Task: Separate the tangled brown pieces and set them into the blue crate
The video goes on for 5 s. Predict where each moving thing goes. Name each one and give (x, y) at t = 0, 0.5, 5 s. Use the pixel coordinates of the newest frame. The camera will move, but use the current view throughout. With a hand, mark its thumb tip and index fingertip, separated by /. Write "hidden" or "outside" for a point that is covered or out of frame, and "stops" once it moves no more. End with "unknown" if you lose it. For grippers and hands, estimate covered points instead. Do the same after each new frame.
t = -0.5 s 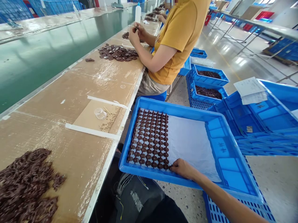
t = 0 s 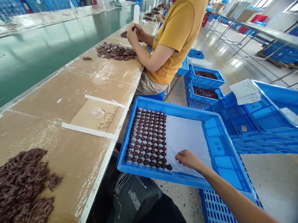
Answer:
right hand: (174, 156)/(178, 161) (107, 192)/(109, 192) (90, 110)/(94, 109)

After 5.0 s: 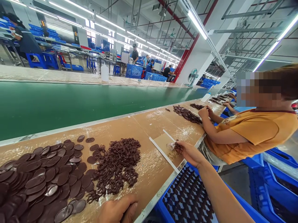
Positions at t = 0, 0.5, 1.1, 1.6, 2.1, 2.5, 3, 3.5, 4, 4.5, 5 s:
brown plastic piece with legs: (178, 148) (178, 147) (184, 151) (137, 202) (124, 195) (123, 192) (123, 192) (123, 194) (124, 195) (124, 198) (123, 201)
brown oval disc: hidden hidden (131, 200) (123, 190) (119, 189) (120, 189) hidden hidden hidden hidden hidden
right hand: (175, 141)/(175, 142) (176, 141)/(177, 141) (183, 145)/(184, 147) (139, 201)/(135, 204) (123, 199)/(123, 193) (123, 196)/(124, 191) (124, 194)/(124, 196) (124, 194)/(122, 198) (127, 194)/(124, 203) (128, 196)/(127, 209) (128, 198)/(128, 215)

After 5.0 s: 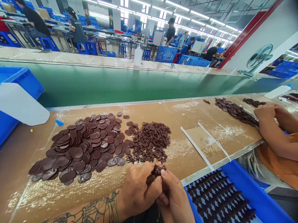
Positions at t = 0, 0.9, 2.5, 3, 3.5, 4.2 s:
brown plastic piece with legs: (158, 170) (159, 168) outside outside outside hidden
right hand: (163, 170)/(160, 182) (163, 169)/(161, 179) outside outside outside (172, 150)/(170, 145)

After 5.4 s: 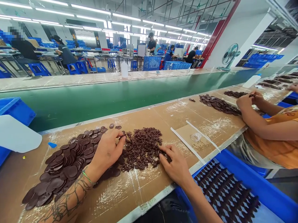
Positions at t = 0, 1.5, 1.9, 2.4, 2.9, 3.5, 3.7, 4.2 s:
brown plastic piece with legs: hidden (168, 180) (165, 183) (215, 145) (207, 141) stops
left hand: (124, 137)/(124, 140) (166, 184)/(161, 189) (162, 181)/(160, 192) unknown
right hand: (162, 153)/(158, 148) (166, 184)/(166, 177) (167, 180)/(162, 185) (213, 137)/(214, 140) (204, 133)/(205, 134) (201, 133)/(204, 134) stops

